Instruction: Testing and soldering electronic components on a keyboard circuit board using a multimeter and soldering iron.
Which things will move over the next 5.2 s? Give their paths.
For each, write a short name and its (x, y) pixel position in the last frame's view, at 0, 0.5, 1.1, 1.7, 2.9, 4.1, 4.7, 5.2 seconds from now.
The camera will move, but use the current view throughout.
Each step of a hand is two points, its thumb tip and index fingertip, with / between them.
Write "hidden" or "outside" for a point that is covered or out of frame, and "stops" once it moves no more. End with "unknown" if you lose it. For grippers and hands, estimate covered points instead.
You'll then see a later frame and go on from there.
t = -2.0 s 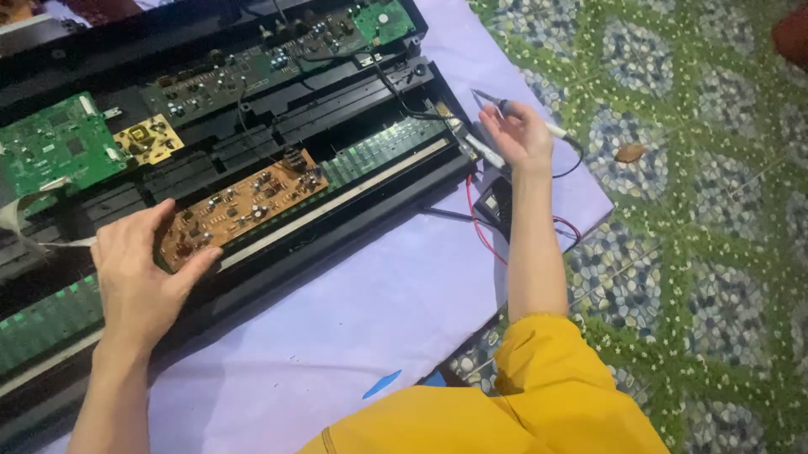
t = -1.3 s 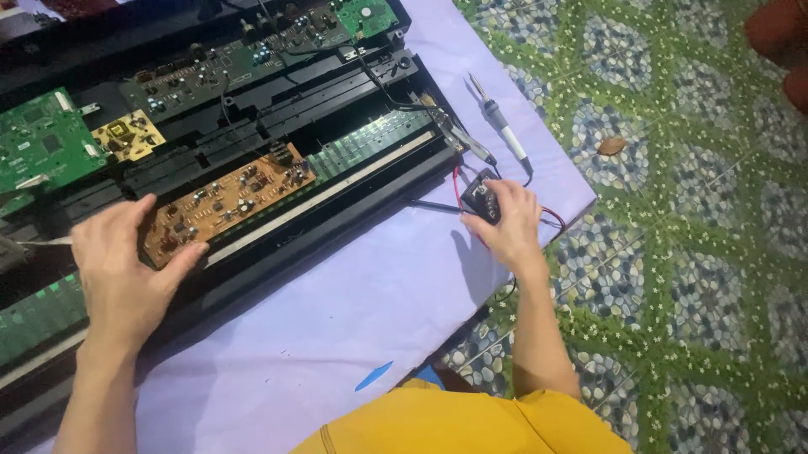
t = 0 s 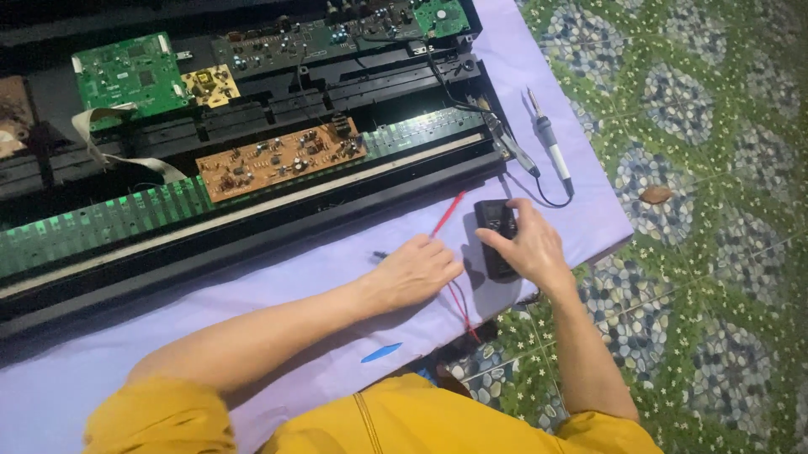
black digital multimeter: (497, 236) (469, 238) (451, 231) (451, 237) (453, 249) stops
red and black test probes with leads: (433, 243) (340, 259) (336, 264) stops
left hand: (450, 271)/(449, 269) (352, 287)/(356, 271) (353, 286)/(353, 277) stops
right hand: (478, 234)/(508, 208) (474, 213)/(491, 191) (432, 246)/(466, 200) (444, 229)/(453, 235) (453, 248)/(455, 247) (453, 248)/(451, 241) (455, 247)/(453, 242) (461, 245)/(457, 238)

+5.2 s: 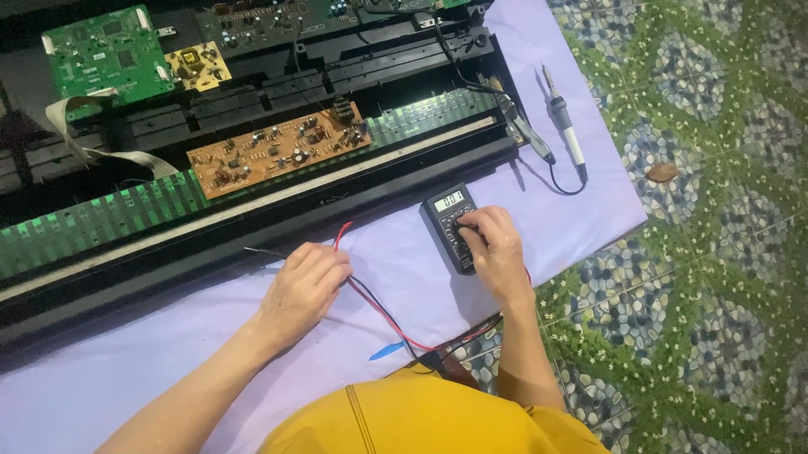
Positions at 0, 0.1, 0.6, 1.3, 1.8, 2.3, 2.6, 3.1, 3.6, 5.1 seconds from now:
red and black test probes with leads: (333, 257) (334, 256) (334, 256) (335, 256) (334, 256) (333, 256) (332, 256) (334, 257) (333, 255) (350, 256)
left hand: (347, 278)/(353, 266) (348, 278)/(352, 266) (348, 276)/(352, 267) (349, 275)/(354, 266) (349, 276)/(353, 267) (347, 276)/(352, 267) (347, 276)/(351, 265) (348, 275)/(352, 266) (347, 274)/(351, 265) (330, 280)/(340, 262)
right hand: (462, 227)/(458, 220) (461, 227)/(459, 220) (460, 227)/(459, 220) (458, 224)/(461, 224) (459, 224)/(465, 228) (456, 222)/(465, 229) (457, 221)/(461, 227) (460, 220)/(459, 223) (459, 218)/(460, 219) (361, 229)/(353, 214)

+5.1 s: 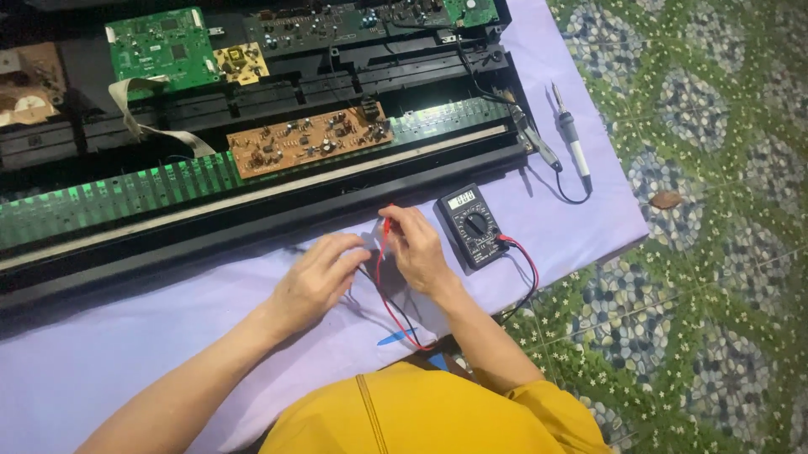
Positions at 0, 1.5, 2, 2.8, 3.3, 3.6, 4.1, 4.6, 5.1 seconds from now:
red and black test probes with leads: (375, 248) (371, 271) stops
right hand: (386, 227)/(380, 213) (476, 234)/(484, 226) (477, 234)/(479, 226) (478, 232)/(478, 229) (480, 234)/(482, 225) (479, 235)/(483, 227) (475, 234)/(481, 228) stops

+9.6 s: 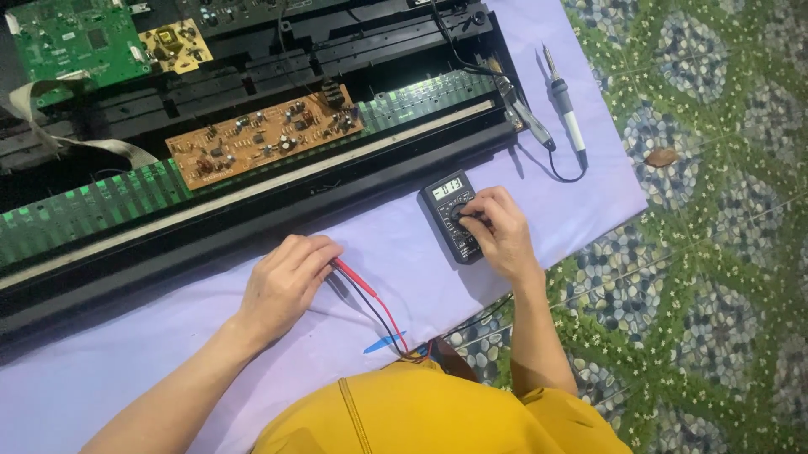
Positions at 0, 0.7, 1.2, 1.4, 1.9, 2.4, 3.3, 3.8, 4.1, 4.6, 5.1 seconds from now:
right hand: (459, 217)/(463, 213) (460, 217)/(464, 213) (458, 216)/(462, 210) (457, 215)/(463, 209) (458, 215)/(465, 210) (487, 215)/(487, 211) (472, 217)/(477, 213) (462, 218)/(468, 213) (460, 217)/(467, 214) (467, 216)/(468, 207) (458, 216)/(467, 215)

